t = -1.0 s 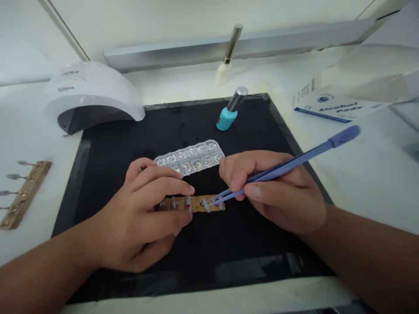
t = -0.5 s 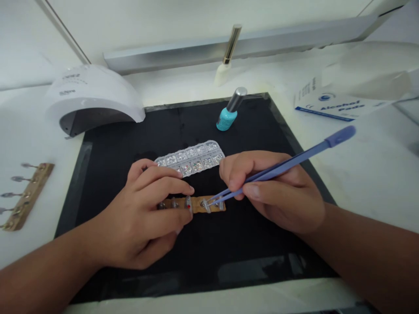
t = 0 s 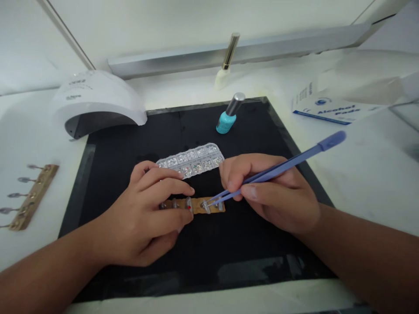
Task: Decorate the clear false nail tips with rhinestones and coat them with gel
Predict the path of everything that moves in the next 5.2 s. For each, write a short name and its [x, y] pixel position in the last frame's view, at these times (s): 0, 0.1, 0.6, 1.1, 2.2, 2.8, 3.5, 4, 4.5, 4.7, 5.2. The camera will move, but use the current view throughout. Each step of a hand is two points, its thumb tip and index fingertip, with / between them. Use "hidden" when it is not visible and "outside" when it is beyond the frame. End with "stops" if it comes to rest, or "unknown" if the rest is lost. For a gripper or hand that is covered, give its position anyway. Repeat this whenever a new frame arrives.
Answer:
blue-purple tweezers: [278, 170] [279, 170] [279, 169] [278, 169] [277, 169] [275, 167] [276, 167] [277, 167] [226, 213] [222, 218] [221, 222]
left hand: [175, 216]/[192, 219] [176, 216]/[191, 218] [170, 210]/[187, 210] [174, 207]/[192, 206] [173, 220]/[193, 222] [177, 210]/[191, 216] [175, 211]/[191, 217] [173, 213]/[190, 217] [171, 215]/[187, 219] stops
right hand: [236, 190]/[233, 195] [237, 190]/[233, 195] [238, 188]/[233, 191] [236, 188]/[232, 192] [236, 188]/[233, 192] [235, 184]/[233, 187] [237, 187]/[234, 190] [233, 182]/[233, 185] [197, 227]/[213, 211] [196, 218]/[206, 215] [194, 211]/[204, 218]

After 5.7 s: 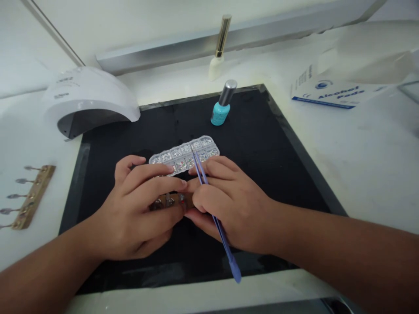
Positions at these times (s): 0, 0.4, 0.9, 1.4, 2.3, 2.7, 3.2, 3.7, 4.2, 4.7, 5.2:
blue-purple tweezers: [214, 214] [214, 213] [213, 213] [213, 210] [273, 176] hidden hidden [214, 105] [200, 127] [205, 152] [205, 162]
left hand: [170, 208]/[182, 212] [172, 207]/[181, 212] [171, 208]/[181, 212] [165, 206]/[178, 205] [145, 157]/[145, 152] [153, 157]/[160, 144] [167, 170]/[173, 152] [161, 157]/[171, 154] [163, 159]/[172, 154] [162, 155]/[170, 155] [162, 154]/[171, 155]
right hand: [187, 203]/[200, 212] [190, 202]/[202, 214] [189, 202]/[202, 213] [187, 203]/[199, 210] [229, 166]/[225, 163] unknown

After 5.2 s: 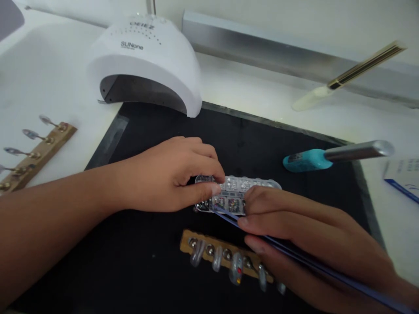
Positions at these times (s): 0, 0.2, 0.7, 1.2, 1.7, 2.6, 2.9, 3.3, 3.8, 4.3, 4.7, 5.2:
blue-purple tweezers: [311, 262] [311, 261] [311, 256] [313, 255] [312, 255] [310, 257] [311, 255] [310, 247] [312, 251] [328, 250] [324, 228] hidden
left hand: [217, 186]/[223, 188] [218, 186]/[223, 187] [217, 186]/[223, 189] [217, 186]/[223, 189] [218, 186]/[223, 189] [217, 185]/[222, 189] [217, 185]/[222, 189] [217, 185]/[223, 189] [217, 185]/[222, 189] [218, 184]/[224, 185] [224, 183]/[231, 179] [216, 186]/[221, 183]
right hand: [248, 231]/[238, 228] [246, 230]/[238, 227] [245, 225]/[237, 222] [242, 224]/[235, 223] [245, 225]/[235, 224] [243, 226]/[232, 224] [244, 223]/[233, 224] [246, 222]/[238, 222] [243, 222]/[234, 221] [249, 220]/[241, 221] [267, 206]/[257, 203] outside

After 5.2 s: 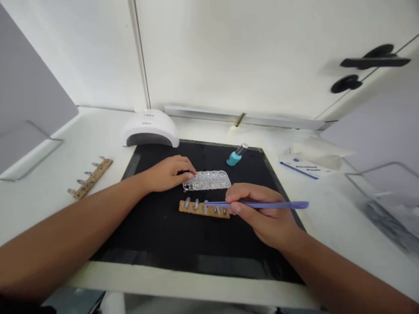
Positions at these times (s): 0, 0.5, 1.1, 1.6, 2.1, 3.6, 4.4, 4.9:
blue-purple tweezers: [257, 205] [250, 199] [240, 190] [238, 188] [238, 187] [243, 185] stops
left hand: [194, 176]/[197, 177] [196, 177]/[203, 172] [191, 212]/[196, 205] [194, 211]/[196, 205] [194, 211]/[200, 207] [194, 214]/[202, 206] [195, 211]/[201, 208] [195, 210]/[198, 210]
right hand: [229, 201]/[227, 205] [228, 198]/[227, 199] [224, 191]/[224, 197] [221, 191]/[222, 195] [219, 190]/[221, 193] [230, 184]/[231, 189] stops

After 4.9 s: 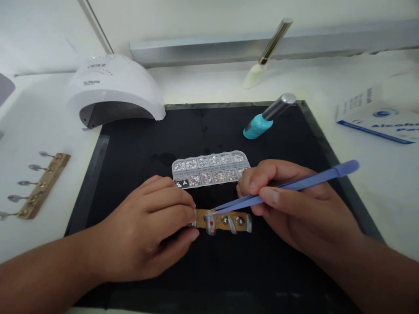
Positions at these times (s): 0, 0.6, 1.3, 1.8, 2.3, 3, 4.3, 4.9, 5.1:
blue-purple tweezers: [286, 189] [286, 188] [286, 189] [285, 187] [292, 185] [242, 239] [227, 239] stops
right hand: [251, 189]/[255, 193] [251, 187]/[255, 194] [255, 190]/[254, 194] [255, 187]/[256, 192] [264, 179]/[251, 182] [194, 240]/[218, 235] [200, 221]/[212, 240] [202, 221]/[210, 235] [201, 221]/[209, 236]

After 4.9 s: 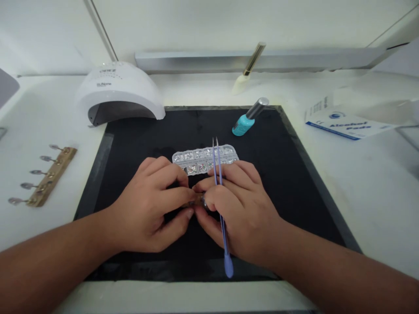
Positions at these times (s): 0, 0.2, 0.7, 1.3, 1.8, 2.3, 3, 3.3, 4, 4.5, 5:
blue-purple tweezers: [221, 209] [221, 208] [221, 208] [226, 206] [263, 187] [350, 142] [245, 141] [234, 152] [232, 159] [231, 158] [231, 124]
left hand: [188, 204]/[195, 203] [186, 204]/[194, 203] [187, 204]/[195, 202] [178, 196]/[186, 190] [158, 155]/[162, 154] [166, 168]/[186, 166] [177, 162]/[184, 157] stops
right hand: [201, 198]/[208, 209] [200, 198]/[207, 210] [200, 198]/[210, 212] [194, 206]/[214, 215] unknown

